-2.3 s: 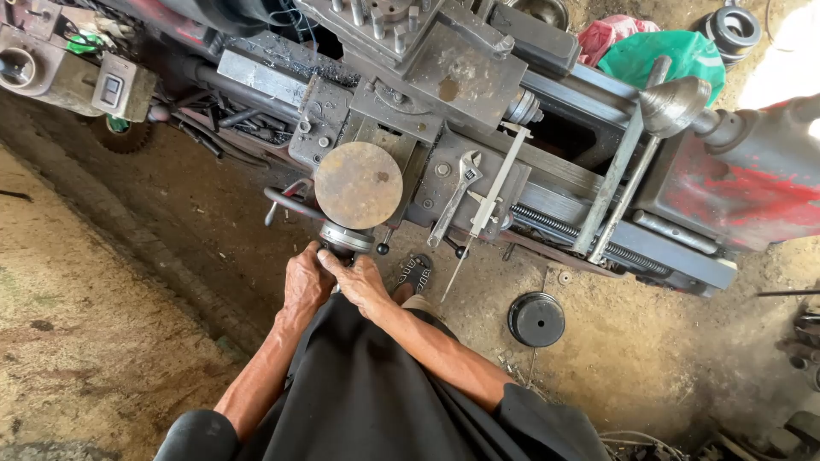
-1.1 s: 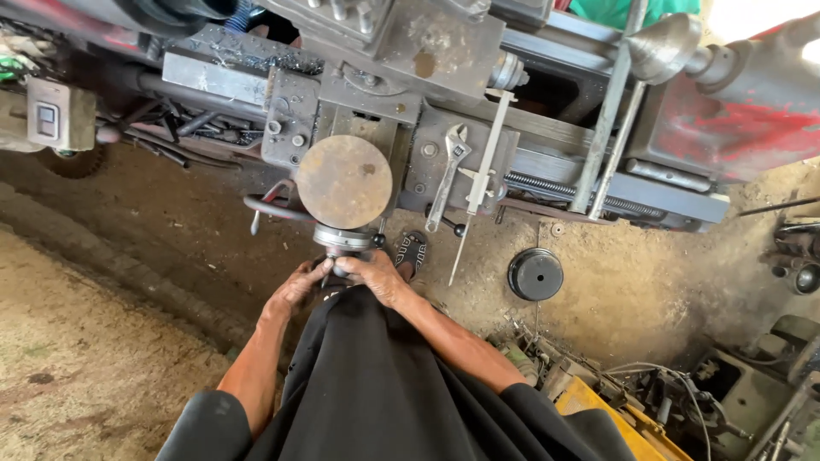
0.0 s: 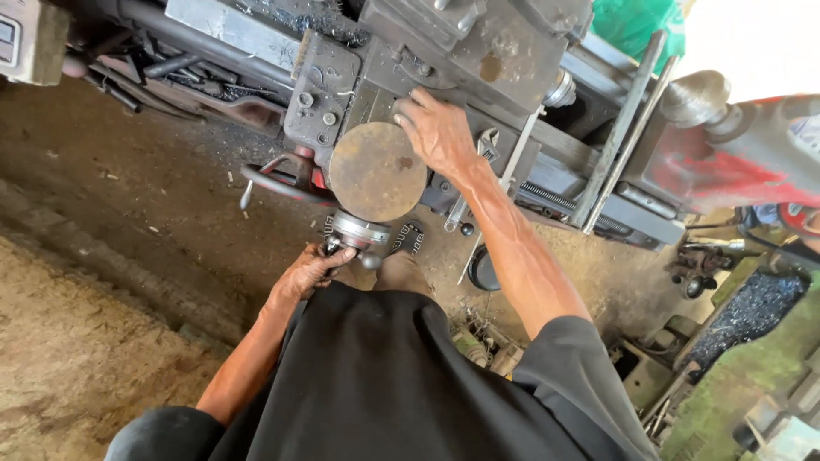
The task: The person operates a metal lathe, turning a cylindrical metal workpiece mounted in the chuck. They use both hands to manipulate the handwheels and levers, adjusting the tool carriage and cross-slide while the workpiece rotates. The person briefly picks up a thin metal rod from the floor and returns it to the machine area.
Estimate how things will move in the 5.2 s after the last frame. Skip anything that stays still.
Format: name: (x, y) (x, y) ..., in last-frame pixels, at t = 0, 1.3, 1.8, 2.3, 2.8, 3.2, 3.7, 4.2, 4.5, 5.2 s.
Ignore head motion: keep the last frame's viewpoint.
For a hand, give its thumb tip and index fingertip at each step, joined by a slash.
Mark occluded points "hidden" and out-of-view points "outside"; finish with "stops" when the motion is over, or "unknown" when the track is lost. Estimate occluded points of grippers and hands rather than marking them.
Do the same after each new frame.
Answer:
left hand: (355, 249)/(339, 261) (373, 257)/(347, 247) (362, 254)/(336, 268) (372, 255)/(339, 265) (374, 257)/(343, 267) (373, 257)/(346, 268) (368, 257)/(352, 268) (373, 265)/(358, 260) (372, 266)/(354, 253) (376, 267)/(349, 252)
right hand: (398, 117)/(402, 119) (395, 110)/(406, 113) (523, 117)/(522, 113) (609, 111)/(616, 93) (566, 192)/(564, 182) (567, 226)/(565, 218) (570, 233)/(567, 226) (575, 240)/(571, 235) (573, 242)/(569, 237) (577, 247)/(571, 241)

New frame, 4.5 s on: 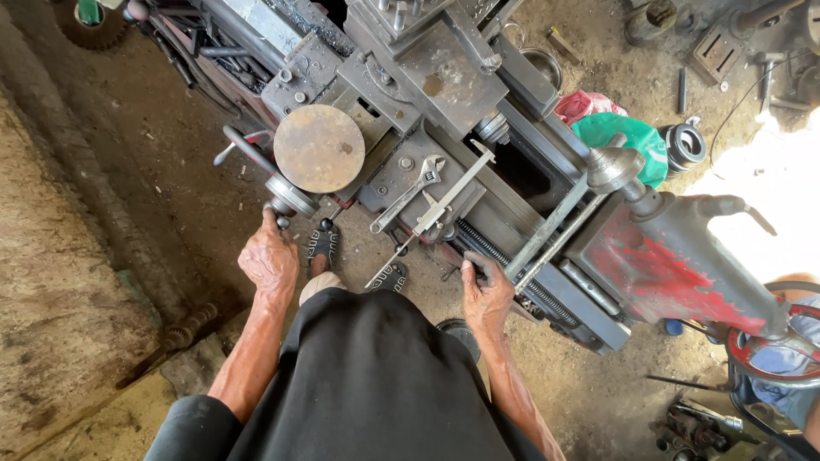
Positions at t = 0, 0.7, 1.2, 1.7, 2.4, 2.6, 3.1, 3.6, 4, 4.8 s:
left hand: (282, 232)/(269, 211) (290, 240)/(264, 208) (293, 243)/(261, 215) (287, 240)/(287, 241) (285, 230)/(284, 238) (284, 228)/(282, 241) (281, 232)/(275, 230) (274, 221)/(271, 211) (263, 213)/(263, 208) (244, 205)/(249, 202)
right hand: (465, 263)/(463, 257) (464, 264)/(460, 257) (466, 263)/(462, 256) (421, 242)/(426, 243) (409, 233)/(406, 243) (408, 230)/(403, 244) (418, 229)/(413, 246) (435, 236)/(431, 256) (449, 247)/(441, 260) (456, 256)/(447, 267)

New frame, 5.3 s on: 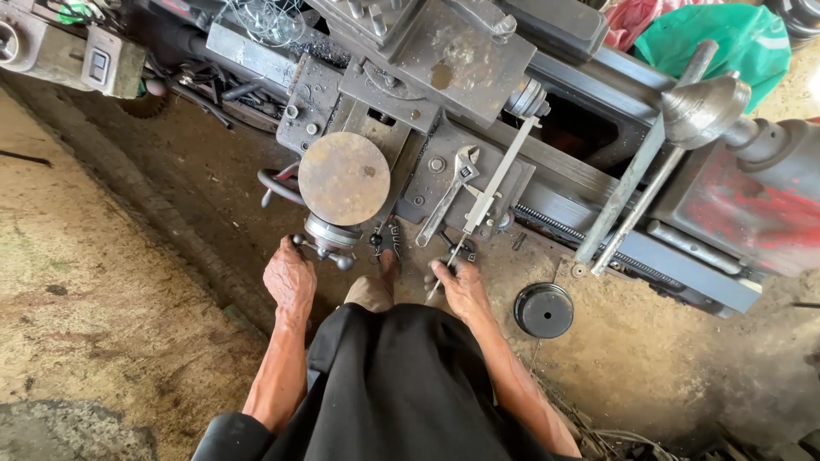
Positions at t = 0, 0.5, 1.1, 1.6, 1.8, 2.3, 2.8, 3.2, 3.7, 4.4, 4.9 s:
ball-crank handwheel with silver dial: (328, 242) (327, 243) (327, 242) (333, 242) (326, 239) (318, 232) (325, 242) (333, 262) (325, 243) (317, 231) (321, 240)
red-spoked carriage handwheel: (282, 184) (282, 184) (282, 184) (282, 184) (282, 184) (282, 184) (287, 200) (294, 211) stops
left hand: (293, 256)/(293, 244) (294, 263)/(291, 246) (320, 252)/(311, 250) (337, 271)/(340, 277) (343, 277)/(324, 288) (281, 231)/(291, 233) (270, 193)/(277, 176) (282, 194)/(291, 192) (287, 187)/(288, 197) (280, 218)/(282, 189) (281, 217)/(282, 188)
right hand: (422, 265)/(422, 269) (452, 272)/(448, 277) (466, 281)/(476, 274) (371, 289)/(379, 283) (355, 281)/(372, 273) (286, 264)/(287, 273) (273, 240)/(268, 264) (296, 251)/(291, 268) (272, 238)/(263, 267) (293, 258)/(282, 280) (310, 263)/(312, 275)

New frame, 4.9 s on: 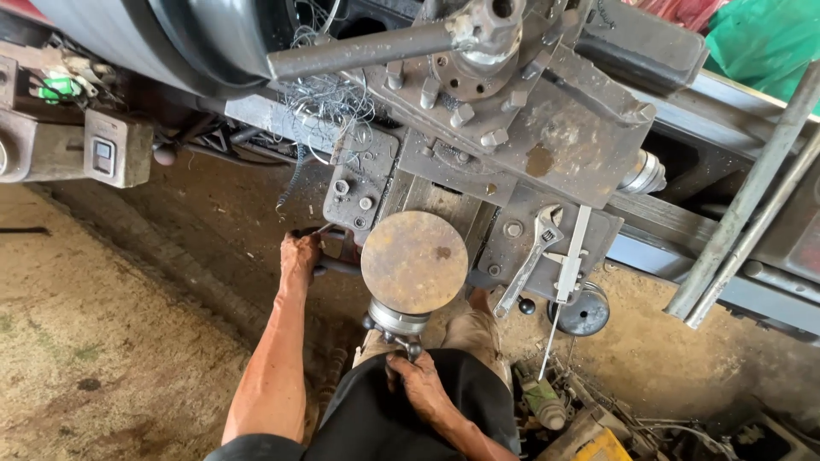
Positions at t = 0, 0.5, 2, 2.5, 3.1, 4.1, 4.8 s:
left hand: (320, 271)/(316, 238) (319, 272)/(315, 244) (307, 268)/(316, 241) (307, 266)/(318, 239) (309, 264)/(319, 245) (313, 237)/(316, 233) (315, 239)/(322, 239)
right hand: (387, 356)/(394, 373) (389, 344)/(390, 353) (363, 354)/(366, 388) (340, 326)/(343, 369) (369, 359)/(367, 385) (362, 338)/(413, 309) (359, 335)/(392, 309)

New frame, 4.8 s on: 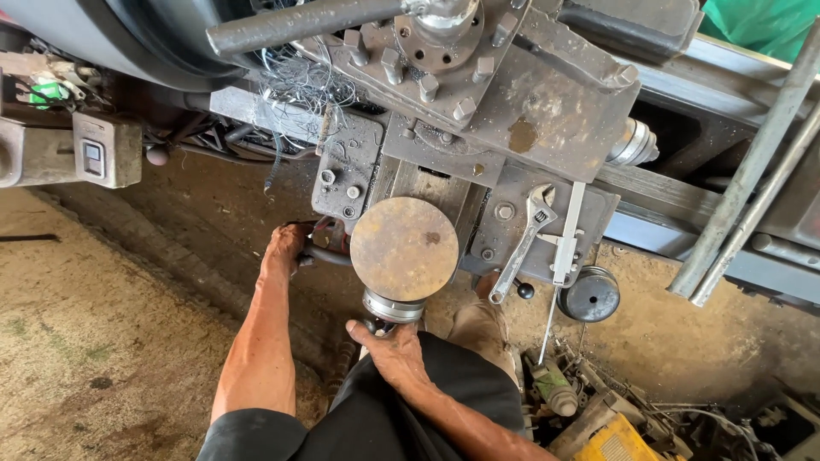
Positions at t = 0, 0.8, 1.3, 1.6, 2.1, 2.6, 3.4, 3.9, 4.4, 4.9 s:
left hand: (310, 232)/(318, 232) (312, 227)/(317, 225) (331, 312)/(358, 307) (382, 324)/(375, 310) (382, 318)/(379, 302) (385, 327)/(381, 320) (393, 334)/(359, 352) (394, 326)/(351, 345) (400, 334)/(345, 317) (399, 325)/(347, 322)
right hand: (351, 324)/(386, 298) (362, 334)/(374, 297) (371, 346)/(369, 306) (363, 350)/(369, 318) (376, 351)/(374, 331) (543, 387)/(514, 360) (641, 379)/(606, 359) (649, 381)/(617, 362) stops

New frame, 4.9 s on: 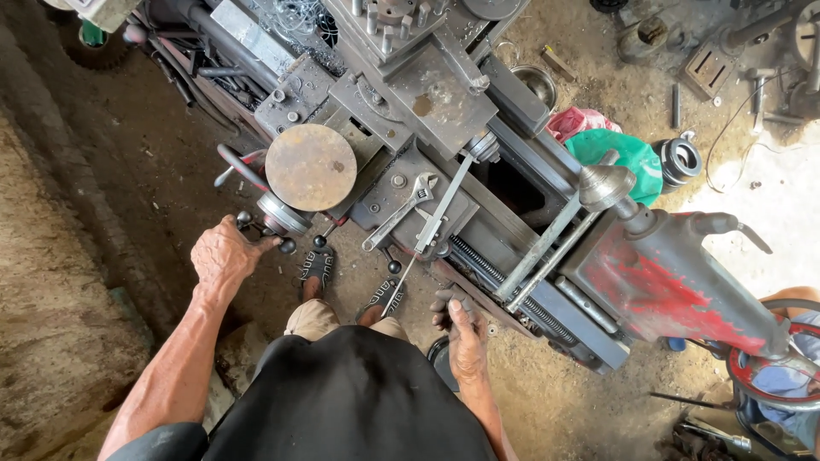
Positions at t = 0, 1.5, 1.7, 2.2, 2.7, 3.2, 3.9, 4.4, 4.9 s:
left hand: (280, 240)/(233, 224) (280, 239)/(258, 242) (281, 239)/(263, 243) (277, 248)/(269, 248) (279, 245)/(274, 248) (301, 255)/(281, 249) (297, 257)/(286, 249) (293, 259)/(287, 255) (288, 258)/(284, 254)
right hand: (455, 304)/(438, 297) (291, 254)/(288, 217) (297, 234)/(264, 197) (289, 220)/(263, 191) (283, 250)/(266, 238) (285, 252)/(287, 254) (286, 260)/(293, 264) (293, 264)/(293, 260) (273, 257)/(283, 247)

